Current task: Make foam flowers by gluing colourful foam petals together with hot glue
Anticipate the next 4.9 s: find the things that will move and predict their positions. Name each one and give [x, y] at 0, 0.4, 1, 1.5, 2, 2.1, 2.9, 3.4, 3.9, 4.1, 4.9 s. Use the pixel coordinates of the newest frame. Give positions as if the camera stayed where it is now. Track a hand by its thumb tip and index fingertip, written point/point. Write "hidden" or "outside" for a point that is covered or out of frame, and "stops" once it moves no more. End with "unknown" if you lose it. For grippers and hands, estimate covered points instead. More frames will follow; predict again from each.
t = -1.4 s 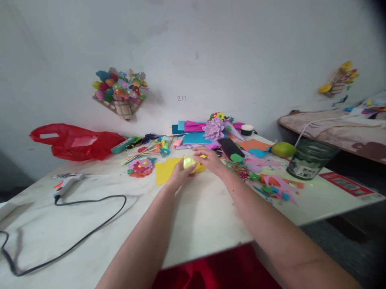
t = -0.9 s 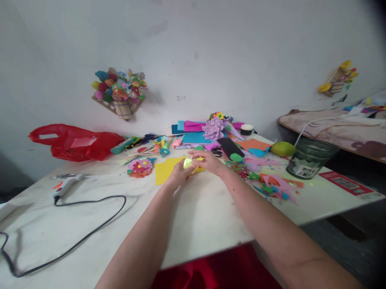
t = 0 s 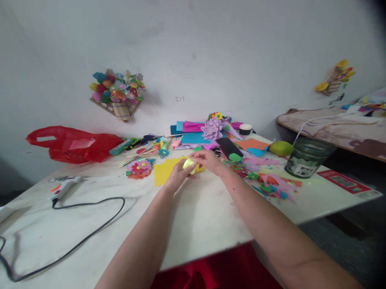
left hand: [195, 164]/[197, 162] [190, 160]/[192, 160] [190, 161]/[189, 161] [188, 158]/[186, 161] [184, 156]/[184, 161] [185, 157]/[184, 160] [187, 159]/[185, 164] [193, 164]/[193, 163] [196, 165]/[195, 165] [194, 165]/[194, 165] [193, 163]/[193, 163]

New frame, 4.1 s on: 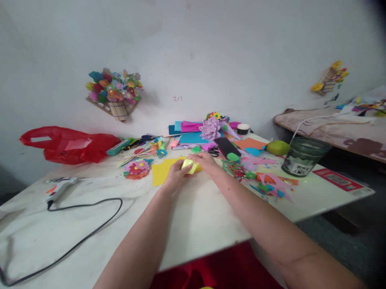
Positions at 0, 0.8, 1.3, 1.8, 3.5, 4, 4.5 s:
pale yellow clay packet: [189, 165] [189, 164] [188, 164] [188, 165] [181, 168] [183, 166] [182, 163]

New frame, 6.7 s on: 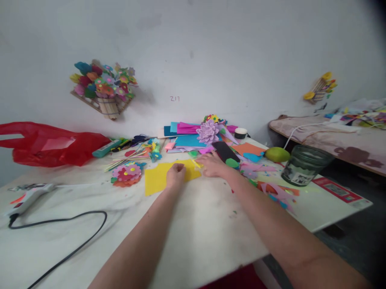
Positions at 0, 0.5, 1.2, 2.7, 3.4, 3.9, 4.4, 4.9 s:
bright yellow clay packet: [197, 164] [187, 165] [182, 172] [181, 175] stops
left hand: [186, 168]/[184, 167] [184, 160]/[183, 158] [184, 159]/[181, 163] unknown
right hand: [203, 170]/[195, 162] [192, 156]/[192, 159] [186, 162]/[186, 164] [186, 165]/[189, 168] stops

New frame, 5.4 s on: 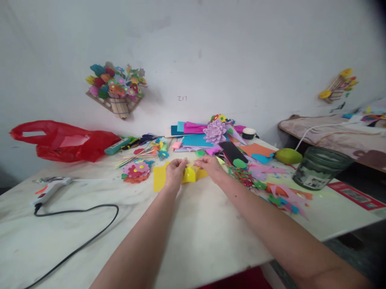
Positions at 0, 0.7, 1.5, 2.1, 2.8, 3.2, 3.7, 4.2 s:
bright yellow clay packet: [190, 174] [192, 176] [213, 162] [212, 164] [209, 167] [209, 167] hidden hidden
green clay packet: [201, 153] [201, 153] [201, 153] [199, 152] [184, 161] [186, 162] [185, 165] [185, 167]
left hand: [189, 158]/[187, 164] [191, 160]/[189, 165] [190, 162]/[189, 163] [188, 163]/[187, 164] [182, 154]/[183, 157] [186, 156]/[185, 159] stops
right hand: [194, 162]/[195, 163] [193, 164]/[194, 168] [218, 152]/[218, 156] [205, 157]/[204, 157] [192, 157]/[192, 159] [192, 154]/[191, 156] [190, 156]/[191, 159] [189, 157]/[191, 161]

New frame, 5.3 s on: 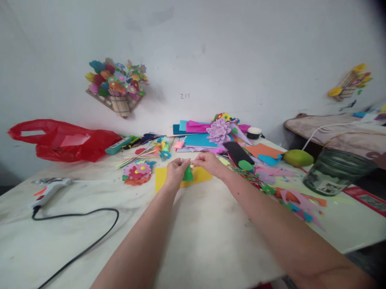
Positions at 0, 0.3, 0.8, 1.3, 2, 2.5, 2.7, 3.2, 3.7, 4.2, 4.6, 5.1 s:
green clay packet: [188, 173] [188, 172] [190, 172] [189, 172] [188, 172] [190, 171] [191, 171] [189, 171] [206, 151] [206, 160] stops
left hand: [192, 159]/[189, 165] [188, 157]/[186, 165] [190, 158]/[188, 164] [190, 158]/[188, 165] [190, 158]/[187, 165] [189, 157]/[187, 164] [189, 158]/[188, 164] [189, 157]/[187, 164] [188, 156]/[188, 158] [194, 159]/[193, 160] [199, 161]/[198, 162] [197, 160]/[197, 163]
right hand: [192, 162]/[194, 166] [194, 161]/[195, 164] [192, 162]/[195, 164] [192, 163]/[195, 165] [193, 163]/[197, 166] [193, 161]/[195, 164] [192, 161]/[196, 164] [194, 162]/[196, 165] [215, 146]/[213, 146] [227, 148]/[223, 146] [224, 150]/[222, 147] [222, 148]/[219, 145]

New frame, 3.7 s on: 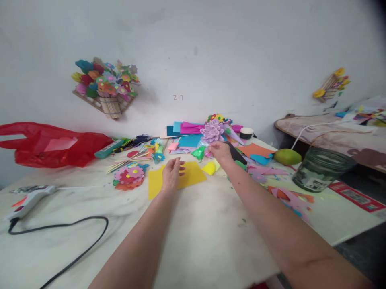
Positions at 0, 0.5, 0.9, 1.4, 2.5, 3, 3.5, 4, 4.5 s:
green clay packet: [199, 153] [199, 161] [199, 161] [199, 161] [199, 161] [199, 161] [199, 161] [199, 161] hidden
magenta clay packet: [208, 153] [208, 153] [208, 153] [212, 150] [177, 168] [180, 167] [180, 168] [182, 167] [179, 165]
left hand: [181, 158]/[182, 159] [187, 161]/[187, 162] [192, 163]/[192, 164] [191, 162]/[191, 164] [189, 167]/[184, 157] [188, 169]/[186, 165] [188, 169]/[185, 163] [187, 169]/[185, 164] [185, 166]/[182, 160]
right hand: [208, 147]/[207, 147] [220, 148]/[217, 147] [218, 150]/[216, 148] [216, 149]/[213, 146] [191, 161]/[179, 158] [193, 162]/[188, 157] [190, 166]/[189, 164] [190, 168]/[189, 167] [190, 166]/[186, 161]

